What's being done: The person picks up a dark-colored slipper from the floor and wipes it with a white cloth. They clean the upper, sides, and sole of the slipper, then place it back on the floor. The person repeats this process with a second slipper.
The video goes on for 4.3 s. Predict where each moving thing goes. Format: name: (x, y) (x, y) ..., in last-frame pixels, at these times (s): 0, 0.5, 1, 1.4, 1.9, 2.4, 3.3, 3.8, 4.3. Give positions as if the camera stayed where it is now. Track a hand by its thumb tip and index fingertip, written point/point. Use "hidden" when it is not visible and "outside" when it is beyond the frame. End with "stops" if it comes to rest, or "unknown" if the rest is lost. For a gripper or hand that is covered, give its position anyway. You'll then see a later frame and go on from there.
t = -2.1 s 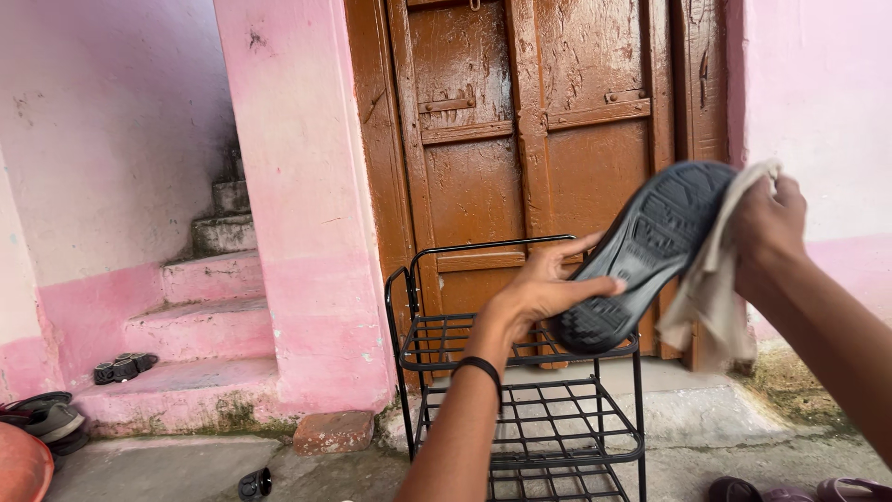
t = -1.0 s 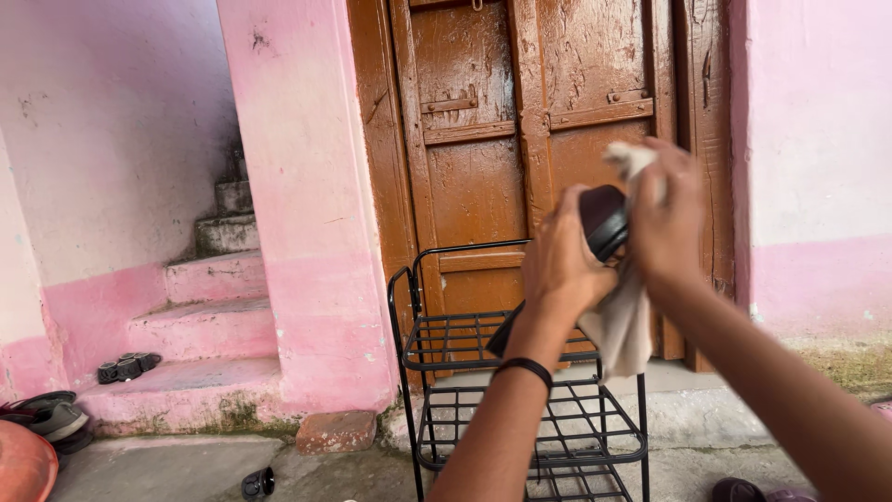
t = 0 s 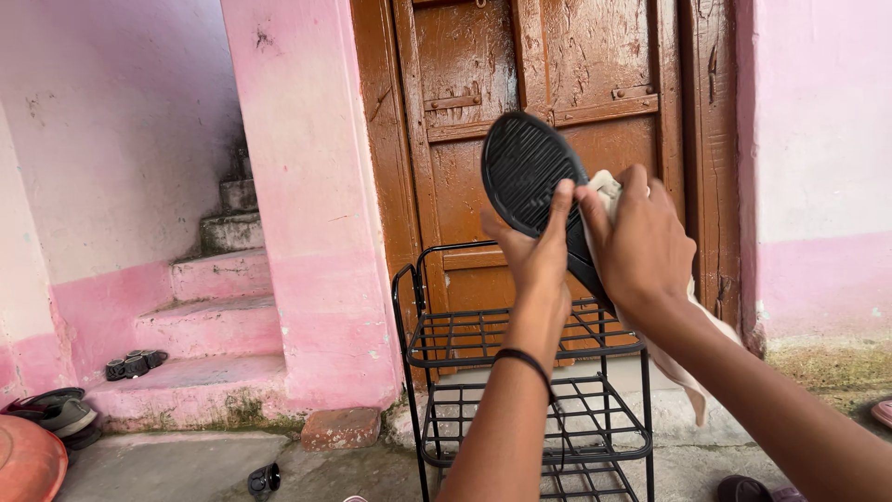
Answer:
dark brown slipper: (546, 195) (531, 224) (513, 215) (524, 225) (550, 215) (485, 210) (595, 243) (596, 228) (608, 243)
white cloth: (655, 300) (614, 268) (581, 306) (591, 321) (610, 317) (568, 298) (634, 264) (628, 256) (653, 285)
left hand: (568, 188)/(491, 205) (497, 207)/(533, 223) (471, 193)/(528, 192) (487, 196)/(555, 209) (511, 188)/(560, 191) (441, 207)/(490, 182) (584, 197)/(579, 192) (582, 188)/(578, 194) (615, 192)/(596, 182)
right hand: (583, 191)/(621, 192) (647, 156)/(630, 171) (551, 230)/(546, 221) (542, 241)/(537, 201) (563, 215)/(551, 186) (555, 231)/(534, 211) (643, 157)/(628, 155) (646, 149)/(628, 142) (648, 150)/(654, 149)

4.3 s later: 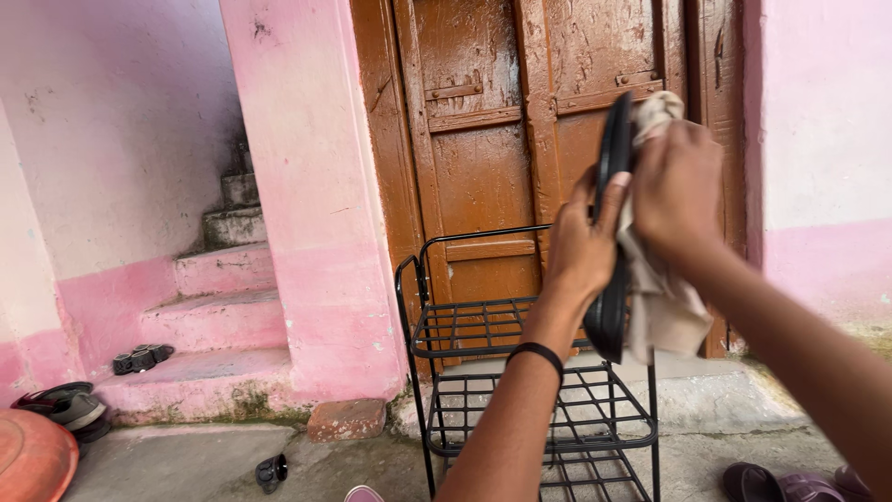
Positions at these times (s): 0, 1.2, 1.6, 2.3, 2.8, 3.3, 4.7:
dark brown slipper: (613, 230) (583, 235) (624, 256) (524, 212) (554, 223) (622, 255) (526, 180)
white cloth: (659, 272) (620, 277) (722, 264) (614, 273) (607, 282) (712, 240) (597, 259)
left hand: (619, 178)/(600, 169) (598, 204)/(578, 165) (622, 213)/(619, 215) (473, 200)/(507, 198) (538, 195)/(511, 182) (616, 250)/(590, 193) (528, 190)/(594, 180)
right hand: (654, 133)/(660, 133) (595, 154)/(629, 128) (704, 163)/(687, 194) (583, 184)/(581, 216) (596, 187)/(577, 207) (726, 143)/(697, 169) (586, 184)/(565, 195)

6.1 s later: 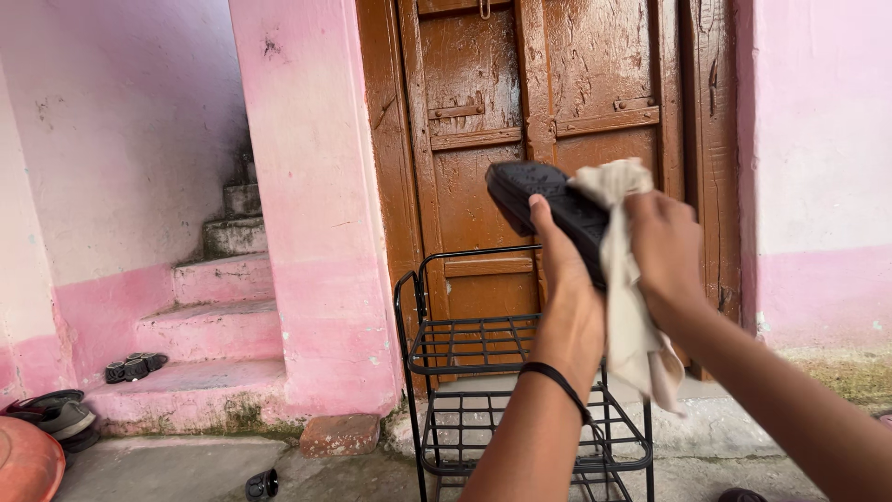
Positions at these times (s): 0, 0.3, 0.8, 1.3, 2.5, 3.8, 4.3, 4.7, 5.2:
dark brown slipper: (555, 212) (537, 197) (488, 191) (571, 175) (551, 244) (498, 189) (553, 221) (625, 251) (518, 210)
white cloth: (630, 279) (641, 304) (584, 320) (611, 335) (608, 295) (548, 237) (611, 300) (689, 276) (591, 277)
left hand: (533, 201)/(593, 199) (543, 183)/(583, 199) (527, 193)/(540, 206) (581, 188)/(591, 200) (543, 202)/(552, 215) (492, 197)/(535, 184) (553, 209)/(566, 219) (614, 235)/(636, 261) (504, 206)/(483, 211)
right hand: (638, 204)/(620, 222) (656, 216)/(630, 231) (593, 226)/(572, 241) (643, 236)/(612, 245) (587, 211)/(574, 232) (559, 223)/(540, 208) (600, 206)/(589, 186) (714, 166)/(680, 169) (594, 206)/(568, 206)

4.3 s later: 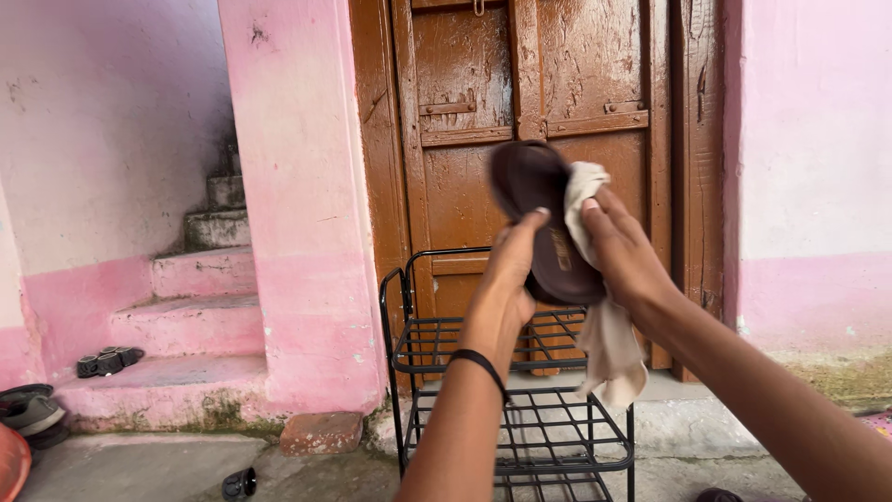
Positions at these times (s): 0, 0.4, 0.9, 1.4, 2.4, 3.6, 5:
dark brown slipper: (546, 220) (618, 251) (511, 208) (492, 186) (516, 168) (589, 203) (525, 171)
white cloth: (604, 300) (680, 277) (583, 276) (547, 305) (562, 308) (624, 301) (622, 279)
left hand: (547, 208)/(559, 218) (607, 235)/(629, 261) (497, 204)/(476, 209) (493, 193)/(532, 193) (521, 190)/(565, 196) (599, 192)/(613, 204) (510, 189)/(511, 189)
right hand: (594, 205)/(583, 185) (707, 168)/(673, 170) (588, 206)/(561, 205) (532, 225)/(522, 182) (553, 214)/(560, 175) (638, 194)/(607, 216) (638, 180)/(635, 191)

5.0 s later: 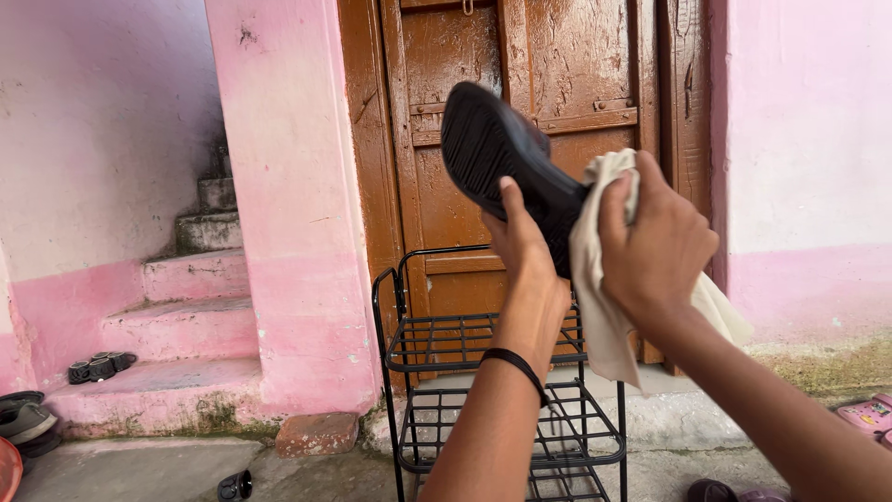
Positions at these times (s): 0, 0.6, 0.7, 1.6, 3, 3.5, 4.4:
dark brown slipper: (513, 167) (512, 191) (521, 197) (518, 175) (418, 147) (325, 121) (197, 382)
white cloth: (609, 272) (563, 282) (573, 281) (570, 294) (496, 305) (442, 306) (290, 468)
left hand: (498, 185)/(500, 185) (502, 182)/(542, 189) (516, 190)/(548, 193) (523, 188)/(535, 180) (418, 149)/(389, 167) (305, 122)/(290, 153) (209, 382)/(188, 371)
right hand: (623, 174)/(621, 186) (578, 171)/(577, 168) (575, 178)/(591, 167) (576, 209)/(577, 183) (459, 157)/(468, 203) (366, 136)/(387, 188) (242, 374)/(269, 392)

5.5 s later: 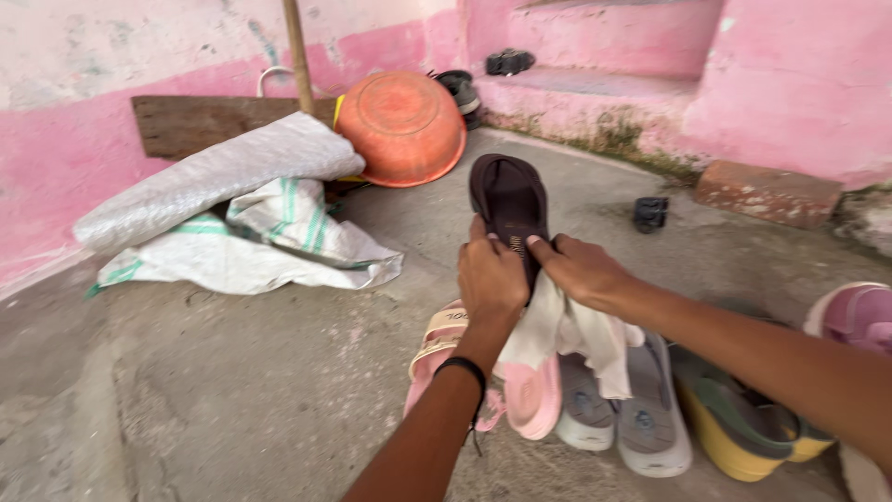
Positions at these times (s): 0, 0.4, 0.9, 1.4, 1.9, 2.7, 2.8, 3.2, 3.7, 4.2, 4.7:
dark brown slipper: (511, 216) (393, 272) (372, 320) (406, 348) (408, 350) (389, 350) (389, 350) (389, 350) hidden hidden hidden
white cloth: (574, 328) (459, 375) (500, 371) (503, 378) (516, 376) (480, 353) (499, 345) (640, 300) outside hidden hidden
left hand: (494, 237)/(476, 215) (381, 288)/(372, 268) (358, 330)/(351, 315) (392, 360)/(383, 344) (411, 381)/(382, 345) (454, 288)/(417, 216) (465, 254)/(433, 173) (552, 151)/(534, 16) unknown
right hand: (532, 237)/(554, 258) (438, 291)/(448, 311) (429, 404)/(422, 366) (438, 357)/(443, 341) (432, 385)/(440, 337) (481, 285)/(465, 210) (508, 253)/(491, 175) (652, 143)/(641, 7) unknown

